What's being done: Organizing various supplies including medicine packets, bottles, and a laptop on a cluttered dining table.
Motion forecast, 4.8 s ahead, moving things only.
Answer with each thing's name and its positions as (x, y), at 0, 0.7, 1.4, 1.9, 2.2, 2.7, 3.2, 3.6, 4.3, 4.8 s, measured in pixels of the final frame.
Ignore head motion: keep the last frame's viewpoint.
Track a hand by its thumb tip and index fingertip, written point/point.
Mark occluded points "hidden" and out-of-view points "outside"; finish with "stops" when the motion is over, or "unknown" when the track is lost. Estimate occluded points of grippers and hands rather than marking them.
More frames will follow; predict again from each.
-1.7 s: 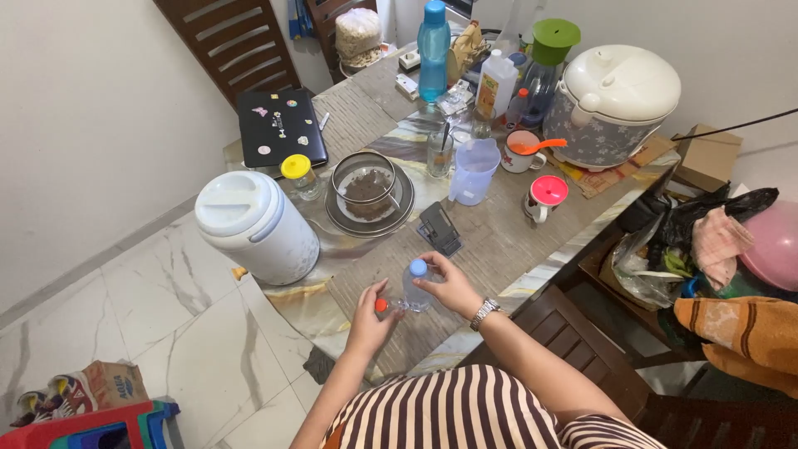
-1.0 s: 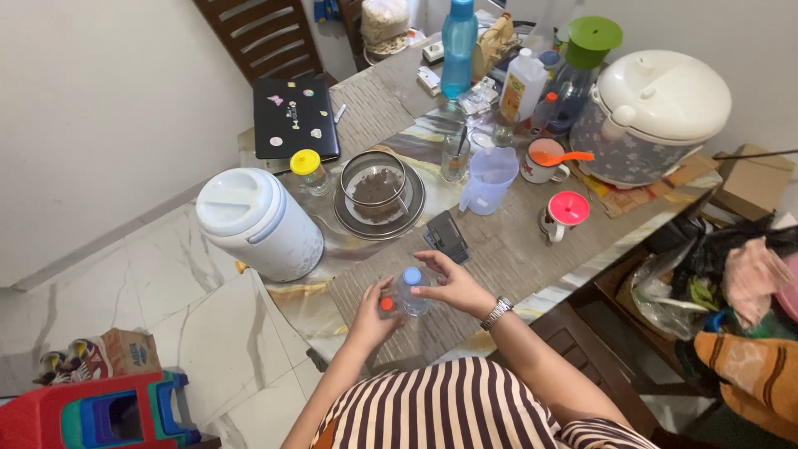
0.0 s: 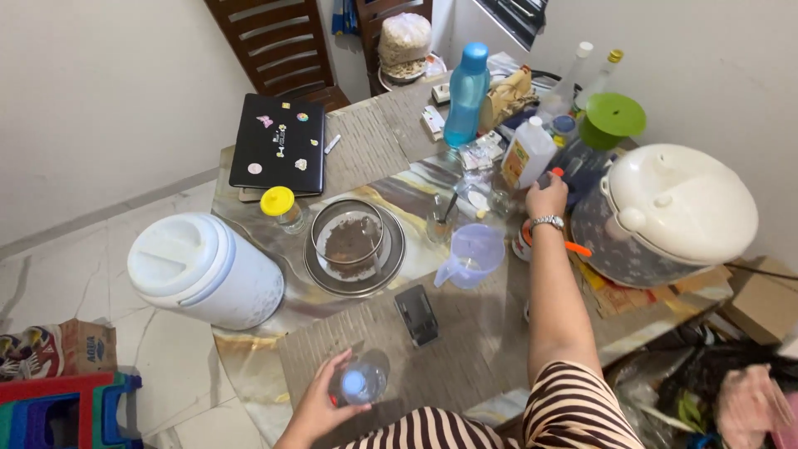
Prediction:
clear water bottle with blue cap: (362, 379) (361, 390) (359, 414) (357, 414) (357, 414) (357, 414) (357, 414) (357, 414) (375, 438) (378, 436)
small clear bottle with red cap: (337, 394) (339, 403) (340, 412) (340, 424) (345, 419) (342, 418) (330, 435) outside outside outside
small clear bottle with red cap and printed label: (546, 185) (545, 196) (436, 368) outside outside outside (346, 446) outside outside outside
left hand: (367, 410)/(349, 353) (372, 414)/(368, 371) (365, 433)/(348, 373) outside/(328, 384) outside/(329, 386) outside/(336, 385) outside/(335, 419) outside/(319, 432) outside/(313, 443) outside
right hand: (534, 182)/(549, 172) (552, 188)/(567, 174) (445, 360)/(456, 322) outside/(371, 426) outside/(355, 427) outside/(343, 425) outside/(330, 429) outside/(315, 446) (358, 447)/(384, 390) (360, 443)/(365, 414)

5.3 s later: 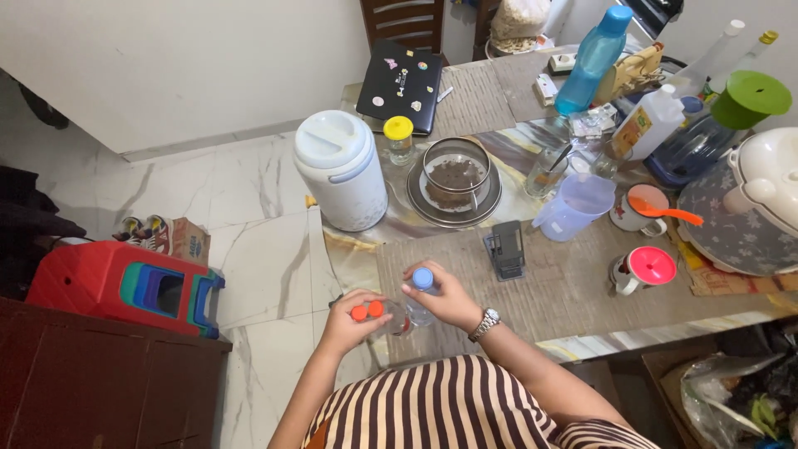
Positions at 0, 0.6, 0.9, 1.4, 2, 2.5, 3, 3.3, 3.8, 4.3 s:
clear water bottle with blue cap: (421, 297) (264, 338) (230, 317) (195, 189) (162, 105) (190, 26) outside outside outside outside
small clear bottle with red cap: (362, 321) (185, 359) (168, 332) (150, 199) (130, 105) (170, 26) outside outside outside outside
small clear bottle with red cap and printed label: (390, 317) (220, 342) (200, 315) (176, 189) (152, 102) (189, 28) outside outside outside outside
left hand: (388, 319)/(384, 301) (213, 344)/(211, 316) (195, 315)/(191, 289) (174, 189)/(172, 169) (151, 102)/(155, 84) (186, 27)/(197, 14) outside outside outside outside
right hand: (405, 292)/(406, 278) (243, 327)/(253, 311) (209, 303)/(220, 290) (171, 177)/(181, 169) (144, 87)/(157, 84) (174, 7)/(189, 6) outside outside outside outside

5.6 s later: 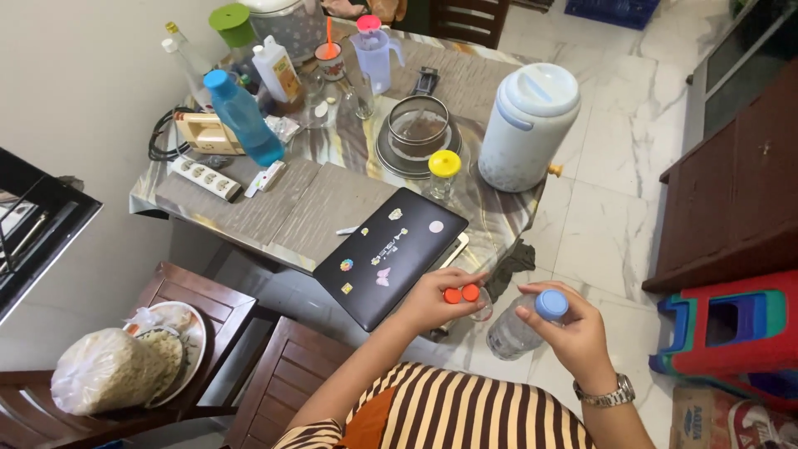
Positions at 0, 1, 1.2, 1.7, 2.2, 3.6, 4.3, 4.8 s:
clear water bottle with blue cap: (524, 327) (503, 297) (505, 293) (411, 250) (325, 207) (315, 192) stops
small clear bottle with red cap: (451, 302) (438, 264) (434, 267) (339, 251) (278, 210) (278, 202) (341, 334) (341, 334)
small clear bottle with red cap and printed label: (478, 302) (467, 266) (461, 264) (373, 242) (301, 208) (301, 200) stops
left hand: (481, 309)/(486, 275) (468, 266)/(471, 234) (462, 268)/(464, 235) (366, 242)/(355, 212) (297, 197)/(283, 182) (300, 204)/(255, 191) (324, 275)/(313, 283) (329, 274)/(332, 279)
right hand: (522, 312)/(523, 292) (504, 279)/(507, 259) (503, 276)/(506, 257) (387, 236)/(388, 218) (294, 186)/(300, 176) (334, 189)/(356, 155) (463, 213)/(473, 210) (465, 214)/(469, 215)

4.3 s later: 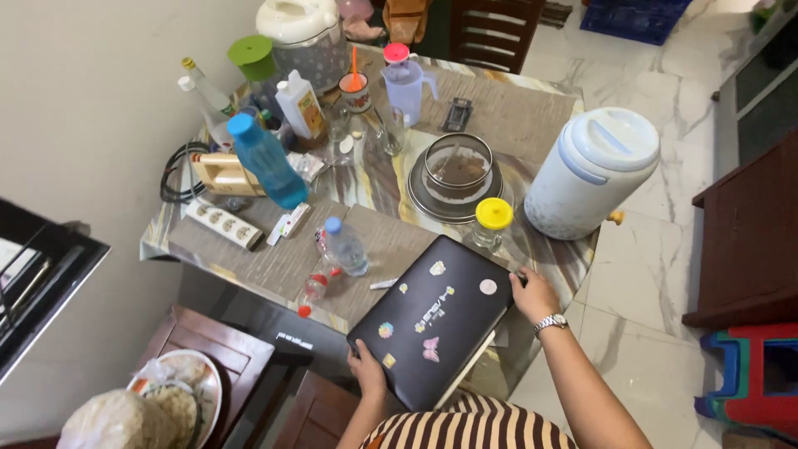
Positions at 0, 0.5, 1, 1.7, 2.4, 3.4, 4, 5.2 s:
black laptop with stickers: (434, 319) (438, 323) (439, 324) (460, 323) (469, 321) stops
left hand: (357, 340)/(343, 345) (364, 344)/(365, 342) (367, 351)/(360, 353) (393, 337)/(374, 337) (392, 324)/(378, 322) (312, 376)/(315, 352) (320, 412)/(317, 383) outside/(374, 443)
right hand: (512, 275)/(520, 269) (513, 275)/(516, 274) (511, 277)/(517, 275) (540, 293)/(545, 291) (550, 303)/(556, 302) (470, 322)/(473, 285) (453, 385)/(445, 344) (407, 430)/(397, 411)

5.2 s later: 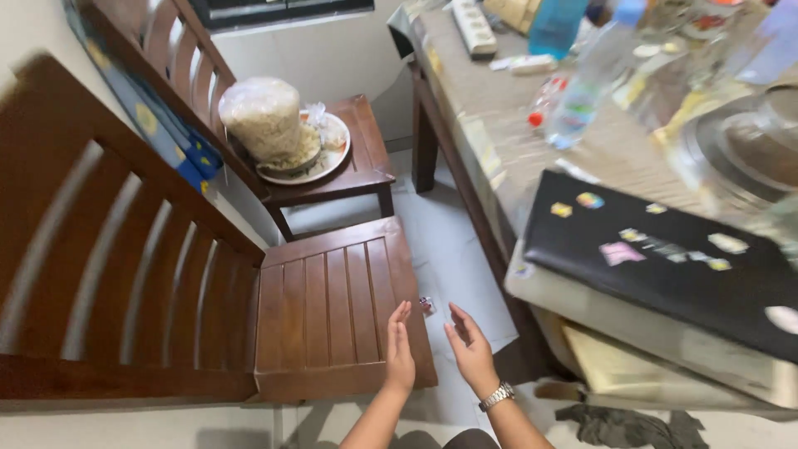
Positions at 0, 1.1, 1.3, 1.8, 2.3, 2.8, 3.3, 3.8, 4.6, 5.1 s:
small clear bottle with red cap: (429, 307) (429, 307) (432, 308) (439, 311) (447, 314) (418, 385) (399, 385) (546, 138) outside (733, 27)
left hand: (400, 326)/(405, 306) (404, 339)/(399, 320) (401, 342)/(393, 322) (388, 340)/(383, 319) (393, 352)/(387, 331) (426, 377)/(410, 343) (422, 393)/(402, 302) (566, 174)/(505, 124) (710, 1)/outside (716, 92)/(729, 33)
right hand: (446, 327)/(451, 306) (440, 313)/(442, 300) (418, 306)/(421, 303) (387, 334)/(386, 330) (441, 329)/(454, 317) (412, 423)/(432, 372) outside/(517, 388) outside outside outside

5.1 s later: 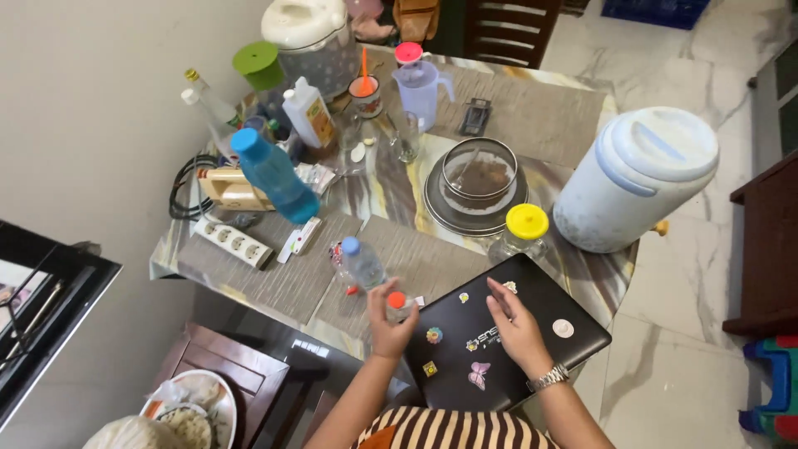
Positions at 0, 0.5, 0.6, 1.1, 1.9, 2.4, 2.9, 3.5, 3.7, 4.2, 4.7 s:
small clear bottle with red cap: (398, 308) (310, 294) (295, 288) (302, 282) (296, 272) (295, 268) (288, 286) stops
left hand: (415, 306)/(396, 281) (329, 288)/(308, 285) (314, 283)/(295, 278) (323, 281)/(300, 263) (319, 274)/(298, 253) (319, 269)/(293, 246) (313, 326)/(280, 306) (386, 380)/(377, 347) (388, 372)/(376, 339) (376, 361)/(360, 327) (369, 355)/(353, 324)
right hand: (493, 297)/(491, 279) (471, 367)/(475, 338) (460, 401)/(467, 368) (392, 435)/(401, 406) (392, 426)/(397, 403) (383, 412)/(386, 391) (398, 406)/(399, 388) (444, 384)/(464, 372) (443, 369)/(466, 360) (424, 352)/(451, 346) (369, 356)/(392, 335)

